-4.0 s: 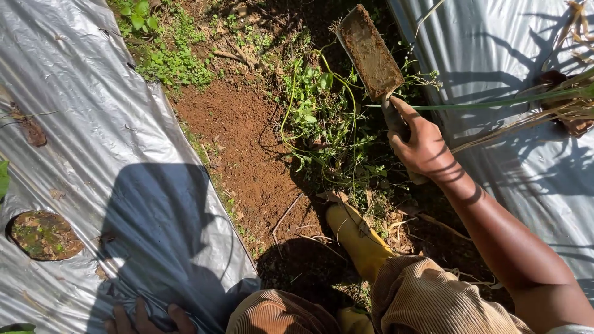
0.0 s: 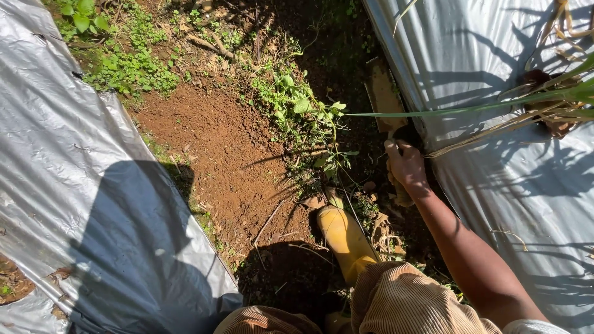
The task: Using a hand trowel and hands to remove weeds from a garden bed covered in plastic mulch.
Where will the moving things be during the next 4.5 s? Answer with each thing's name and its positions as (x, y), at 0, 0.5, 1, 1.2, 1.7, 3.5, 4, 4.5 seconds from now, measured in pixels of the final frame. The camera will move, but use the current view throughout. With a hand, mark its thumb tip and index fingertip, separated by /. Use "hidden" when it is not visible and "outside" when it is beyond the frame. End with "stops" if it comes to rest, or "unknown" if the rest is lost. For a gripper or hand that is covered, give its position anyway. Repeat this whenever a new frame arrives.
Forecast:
hand trowel with flat muddy blade: (391, 121) (374, 82) (354, 80) (373, 66) (211, 53) (225, 68) (233, 69) (230, 66)
right hand: (390, 141)/(384, 152) (373, 113)/(368, 108) (357, 102)/(358, 104) (372, 104)/(377, 110) (232, 84)/(240, 89) (237, 107)/(253, 100) (248, 108)/(260, 99) (245, 105)/(255, 101)

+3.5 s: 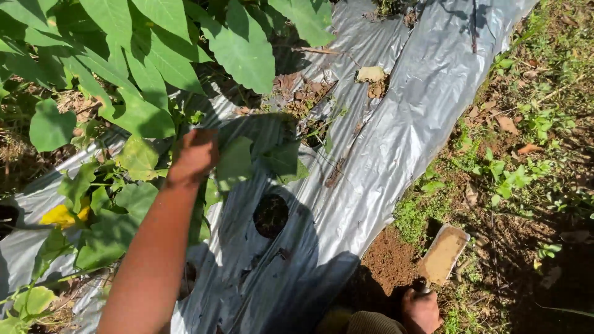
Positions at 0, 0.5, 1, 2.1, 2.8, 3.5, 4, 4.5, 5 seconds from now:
small weed with soil-covered roots: hidden hidden hidden hidden hidden (202, 152) (203, 149) (220, 137) (330, 206)
left hand: (193, 151)/(201, 141) (200, 149)/(196, 155) (197, 133)/(190, 145) (179, 132)/(182, 142) (184, 161)/(185, 161) (203, 159)/(197, 157) (190, 146)/(192, 156) (223, 141)/(221, 137) (333, 203)/(334, 195)

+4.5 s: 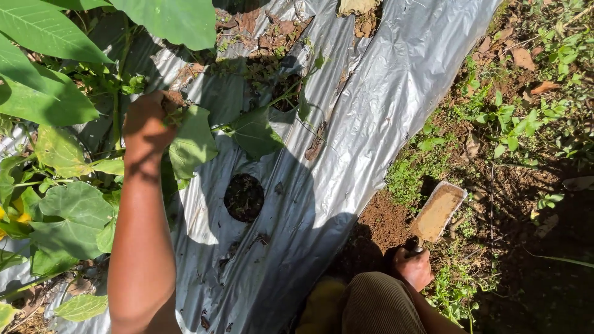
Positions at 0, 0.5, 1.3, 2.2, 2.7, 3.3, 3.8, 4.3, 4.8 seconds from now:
hand trowel with flat muddy blade: (429, 227) (425, 232) (418, 229) (440, 205) (376, 211) (385, 212) (377, 216) (372, 221) (373, 224)
small weed with soil-covered roots: (174, 108) (313, 191) hidden hidden hidden hidden hidden hidden hidden
left hand: (179, 113)/(175, 108) (315, 188)/(317, 176) (350, 180)/(361, 159) (349, 162)/(358, 135) (349, 162)/(356, 134) stops
right hand: (406, 252)/(416, 257) (403, 253)/(413, 257) (396, 254)/(406, 252) (437, 220)/(436, 220) (376, 223)/(365, 239) (389, 226)/(375, 242) (382, 229)/(372, 247) (376, 235)/(370, 252) (375, 237)/(369, 256)

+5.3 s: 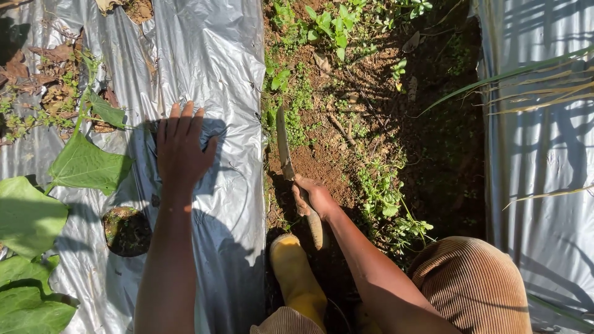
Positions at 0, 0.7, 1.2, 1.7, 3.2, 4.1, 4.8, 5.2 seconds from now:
right hand: (298, 174)/(297, 192) (292, 184)/(294, 202) (292, 175)/(294, 192) (292, 183)/(292, 199) (293, 189)/(296, 191) (291, 183)/(295, 186) stops

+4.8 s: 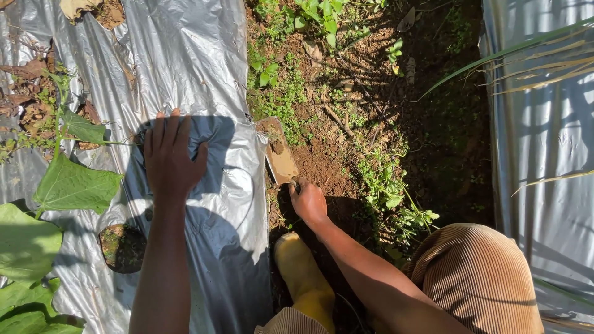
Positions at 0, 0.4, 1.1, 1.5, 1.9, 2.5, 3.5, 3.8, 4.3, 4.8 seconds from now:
hand trowel with flat muddy blade: (283, 169) (282, 168) (285, 157) (292, 164) (298, 165) (276, 168) (281, 166) (299, 168) (302, 168) (304, 176)
right hand: (289, 188)/(292, 190) (287, 186)/(290, 187) (294, 162)/(292, 178) (297, 168)/(297, 186) (303, 169)/(301, 187) (286, 174)/(289, 191) (289, 172)/(295, 187) (303, 176)/(298, 188) (306, 175)/(304, 191) (308, 180)/(305, 196)

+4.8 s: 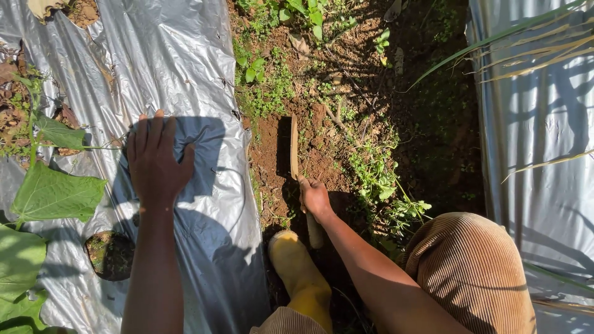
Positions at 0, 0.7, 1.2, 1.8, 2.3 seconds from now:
hand trowel with flat muddy blade: (296, 172) (284, 175) (265, 160) (269, 159) (275, 163)
right hand: (301, 175)/(298, 191) (292, 182)/(294, 198) (274, 165)/(278, 183) (278, 165)/(281, 181) (281, 167)/(281, 184)

